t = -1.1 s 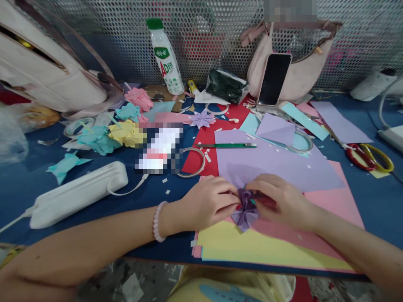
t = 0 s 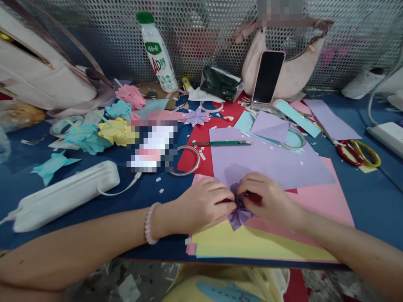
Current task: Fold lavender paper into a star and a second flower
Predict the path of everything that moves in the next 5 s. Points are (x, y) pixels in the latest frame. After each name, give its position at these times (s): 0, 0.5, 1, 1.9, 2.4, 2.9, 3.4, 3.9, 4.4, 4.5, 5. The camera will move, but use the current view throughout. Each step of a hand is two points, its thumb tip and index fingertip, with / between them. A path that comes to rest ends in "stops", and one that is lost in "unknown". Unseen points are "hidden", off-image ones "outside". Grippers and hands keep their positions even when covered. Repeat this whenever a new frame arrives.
left hand: (233, 210)/(235, 209) (230, 212)/(236, 210) (230, 213)/(236, 210) (228, 215)/(237, 211) (227, 217)/(236, 212) (228, 218)/(235, 213) (228, 217)/(234, 215) (228, 220)/(233, 216) stops

